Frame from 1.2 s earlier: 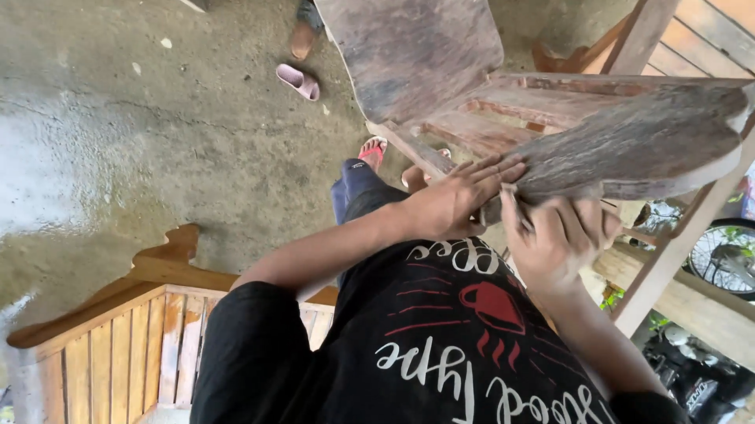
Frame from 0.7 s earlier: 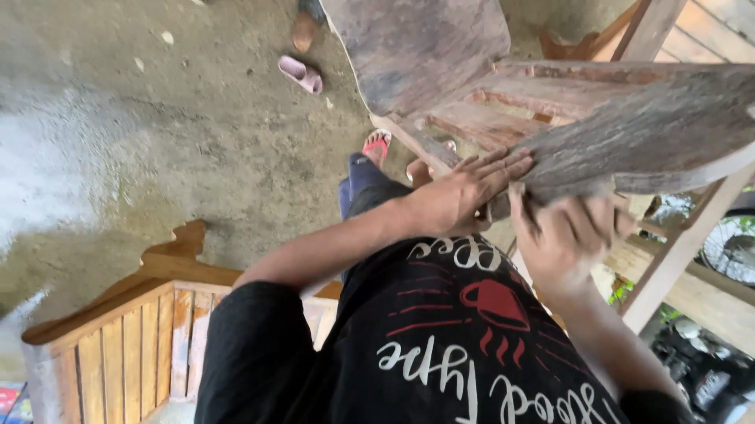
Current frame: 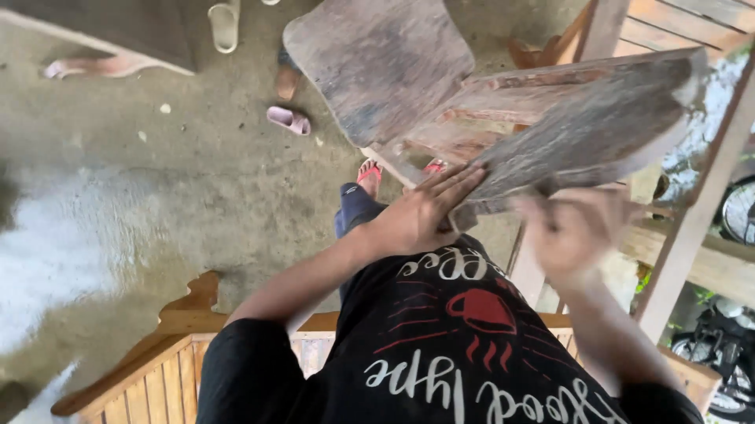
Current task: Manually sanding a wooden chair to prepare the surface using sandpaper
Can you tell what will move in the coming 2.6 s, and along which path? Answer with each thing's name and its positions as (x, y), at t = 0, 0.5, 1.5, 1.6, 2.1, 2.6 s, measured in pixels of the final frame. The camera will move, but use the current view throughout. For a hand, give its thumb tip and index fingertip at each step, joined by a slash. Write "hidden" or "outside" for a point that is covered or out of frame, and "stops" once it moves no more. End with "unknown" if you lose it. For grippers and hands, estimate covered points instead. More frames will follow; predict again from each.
wooden chair: (472, 112) (511, 112) (632, 81) (669, 76) (646, 26) (698, 28)
dark sandpaper block: (552, 191) (597, 170) (664, 140) (651, 136) (684, 118) (731, 68)
left hand: (463, 229)/(487, 169) (531, 236)/(550, 162) (628, 186)/(650, 130) (667, 167)/(692, 112) (663, 97)/(640, 89) (684, 95)/(659, 128)
right hand: (542, 188)/(561, 212) (632, 171)/(612, 156) (691, 126)/(679, 128) (665, 128)/(659, 125) (680, 106)/(683, 104) (725, 122)/(717, 62)

